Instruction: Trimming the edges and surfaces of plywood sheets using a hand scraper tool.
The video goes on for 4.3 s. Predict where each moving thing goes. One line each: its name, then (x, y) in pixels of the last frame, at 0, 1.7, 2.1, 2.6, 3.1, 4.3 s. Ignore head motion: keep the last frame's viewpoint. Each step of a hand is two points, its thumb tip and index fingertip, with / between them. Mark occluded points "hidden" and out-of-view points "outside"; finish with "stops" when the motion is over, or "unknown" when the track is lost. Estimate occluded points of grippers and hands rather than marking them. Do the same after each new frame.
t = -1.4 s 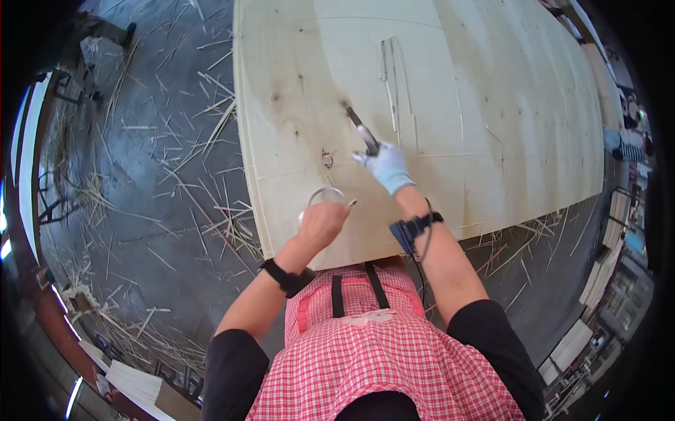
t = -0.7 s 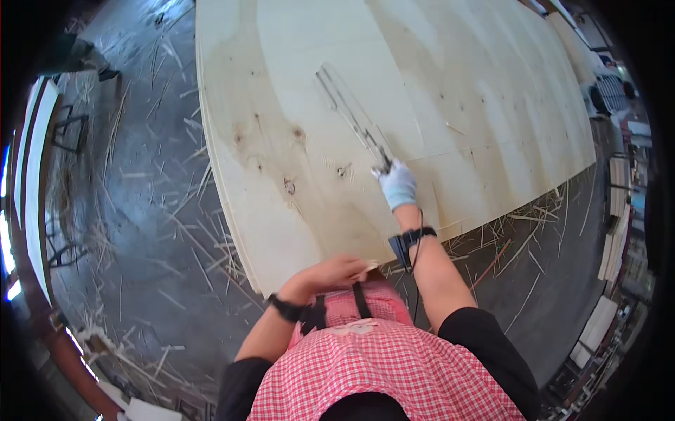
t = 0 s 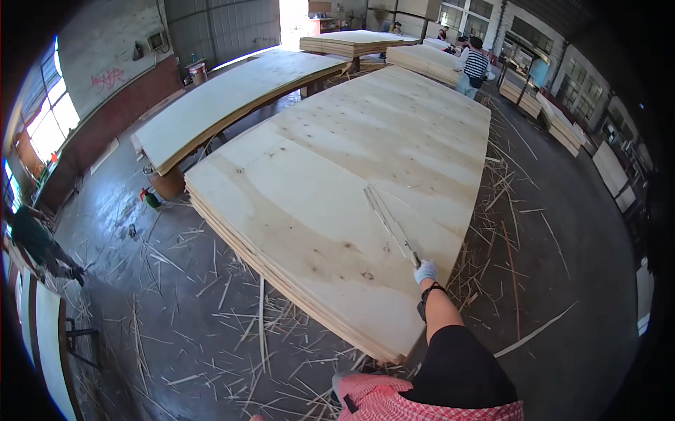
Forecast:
metal hand scraper: (419, 264) (253, 182) (198, 115) (160, 80) (191, 80) (303, 105)
bundle of thin veneer strips: (391, 222) (252, 136) (196, 94) (159, 95) (176, 83) (342, 74)
thin white tape roll: hidden (149, 180) (161, 181) (163, 95) (190, 93) (293, 54)
large thin plywood veneer sheet: (230, 97) (230, 97) (192, 119) (174, 115) (200, 81) (358, 60)
left hand: outside (154, 169)/(157, 174) (165, 173)/(167, 175) (167, 92)/(167, 84) (197, 89)/(199, 84) (301, 53)/(303, 58)
right hand: (418, 268)/(422, 264) (252, 173)/(258, 179) (197, 112)/(201, 112) (160, 82)/(162, 81) (194, 79)/(196, 79) (307, 100)/(302, 110)

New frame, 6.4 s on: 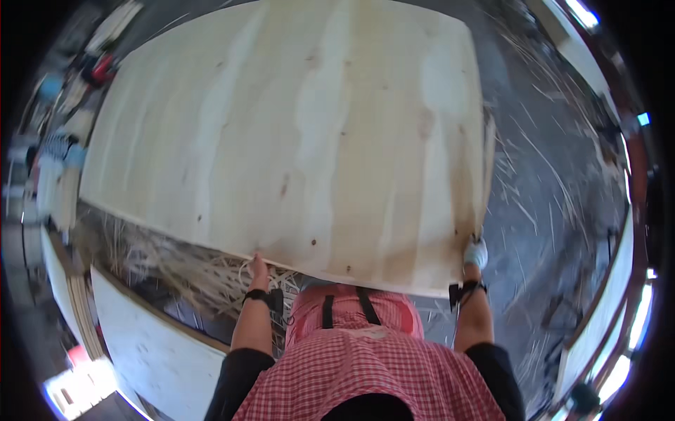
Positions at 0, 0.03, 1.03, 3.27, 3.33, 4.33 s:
metal hand scraper: (477, 240) (480, 244) (235, 215) (207, 105) (207, 108) (201, 117)
bundle of thin veneer strips: (488, 172) (493, 177) (302, 120) (307, 152) stops
thin white tape roll: (253, 275) (261, 270) (178, 327) (143, 157) stops
large thin plywood veneer sheet: (306, 142) (311, 145) (180, 128) stops
left hand: (262, 247)/(271, 253) (262, 248)/(270, 253) (171, 310)/(178, 313) (154, 147)/(156, 139) stops
right hand: (477, 236)/(480, 241) (477, 237)/(480, 242) (228, 204)/(232, 212) (208, 94)/(214, 92) (209, 98)/(214, 95) (201, 106)/(210, 105)

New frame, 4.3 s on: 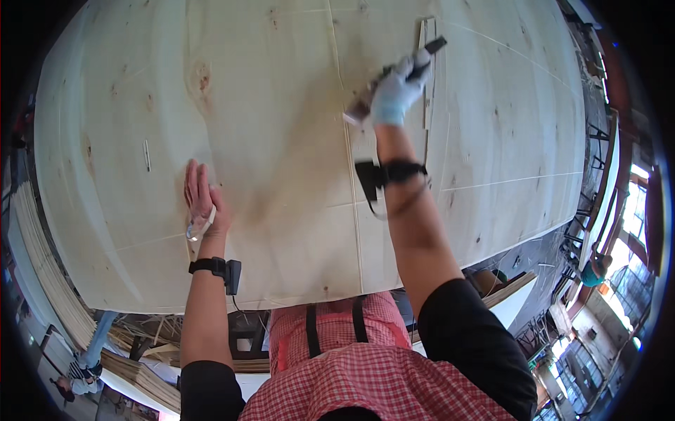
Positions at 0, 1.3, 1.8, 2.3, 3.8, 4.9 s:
metal hand scraper: (394, 80) (392, 181) (410, 189) (370, 232) (383, 260) (406, 247)
thin white tape roll: (201, 224) (199, 218) (198, 217) (200, 219) (192, 207) (202, 203)
right hand: (408, 58)/(417, 56) (417, 162)/(419, 147) (431, 177)/(437, 171) (372, 225)/(395, 211) (396, 249)/(398, 240) (420, 243)/(420, 231)

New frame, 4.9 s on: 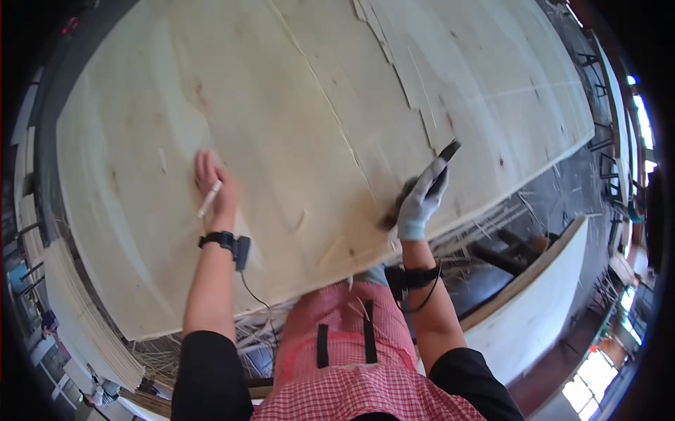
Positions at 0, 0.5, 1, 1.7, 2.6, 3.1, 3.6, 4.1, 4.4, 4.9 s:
metal hand scraper: (420, 185) (427, 182) (438, 118) (275, 309) (126, 302) (129, 303) (79, 231) (79, 171) (76, 181) (61, 135)
bundle of thin veneer strips: (400, 65) (400, 65) (400, 65) (201, 282) (107, 271) (118, 269) (83, 233) (86, 174) (88, 189) (68, 156)
thin white tape roll: (210, 199) (173, 184) (325, 281) outside (132, 365) (101, 335) (53, 258) (29, 164) hidden hidden
left hand: (217, 171)/(210, 154) (176, 158)/(169, 161) (351, 267)/(350, 259) outside (195, 407)/(198, 406) (100, 330)/(100, 329) (70, 267)/(71, 266) (31, 157)/(31, 162) unknown
right hand: (430, 172)/(430, 166) (415, 171)/(418, 169) (421, 118)/(429, 119) (274, 318)/(277, 306) (119, 294)/(121, 297) (123, 292)/(128, 296) (77, 221)/(78, 225) (78, 162)/(82, 164) (77, 172)/(80, 175) (64, 131)/(64, 133)

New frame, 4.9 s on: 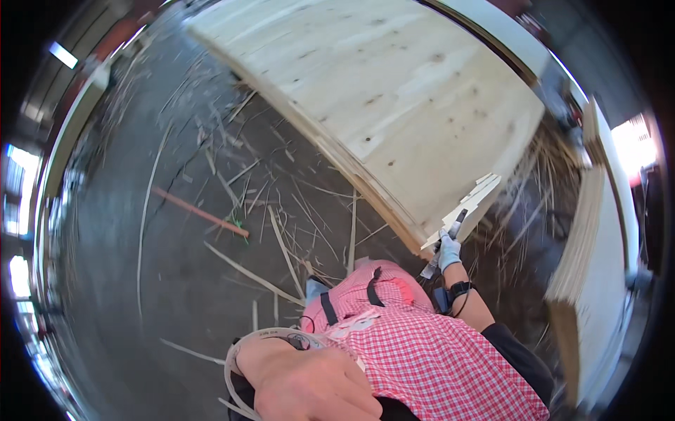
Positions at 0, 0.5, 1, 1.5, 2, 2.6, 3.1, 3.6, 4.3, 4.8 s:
metal hand scraper: (445, 243) (448, 213) (448, 128) (451, 116) (413, 140) (413, 104) (450, 105) (490, 215) (343, 89) (314, 52)
bundle of thin veneer strips: (464, 210) (462, 178) (462, 178) (462, 178) (462, 178) (462, 178) (462, 178) (462, 178) (346, 104) (325, 87)
thin white tape roll: (272, 368) (302, 63) (365, 42) (350, 75) (349, 73) (350, 73) (349, 74) (354, 77) (218, 86) (213, 37)
left hand: outside (292, 60)/(328, 50) (393, 49)/(396, 51) (361, 71)/(367, 67) (360, 71)/(366, 65) (359, 71)/(364, 66) (359, 72)/(364, 67) (363, 74)/(369, 67) (228, 81)/(234, 75) (224, 31)/(227, 28)
right hand: (440, 227)/(441, 233) (443, 200)/(442, 205) (455, 115)/(449, 123) (455, 105)/(456, 115) (416, 133)/(421, 139) (411, 104)/(413, 103) (443, 102)/(444, 106) (491, 202)/(489, 212) (343, 82)/(342, 90) (314, 47)/(315, 52)

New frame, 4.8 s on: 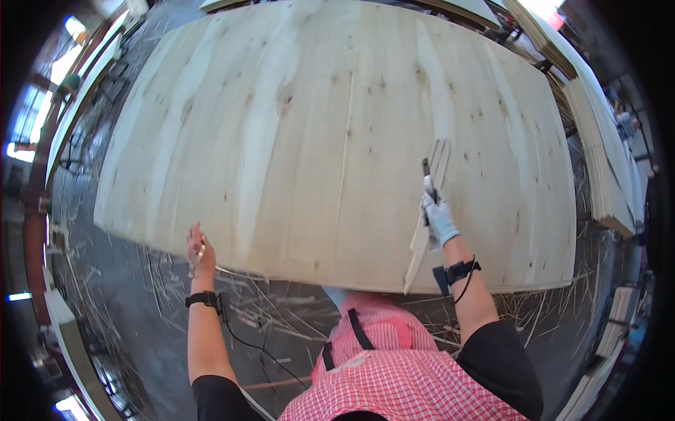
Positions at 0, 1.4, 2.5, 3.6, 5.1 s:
metal hand scraper: (430, 200) (366, 111) (342, 259) (357, 140) (307, 142)
bundle of thin veneer strips: (426, 213) (454, 223) stops
thin white tape roll: (197, 259) (236, 153) (236, 145) (229, 155) (231, 152)
left hand: (201, 234)/(196, 222) (243, 135)/(245, 123) (246, 132)/(247, 119) (238, 140)/(243, 125) (239, 138)/(243, 125)
right hand: (424, 191)/(424, 194) (360, 98)/(370, 105) (338, 254)/(347, 253) (341, 140)/(341, 148) (305, 143)/(309, 139)

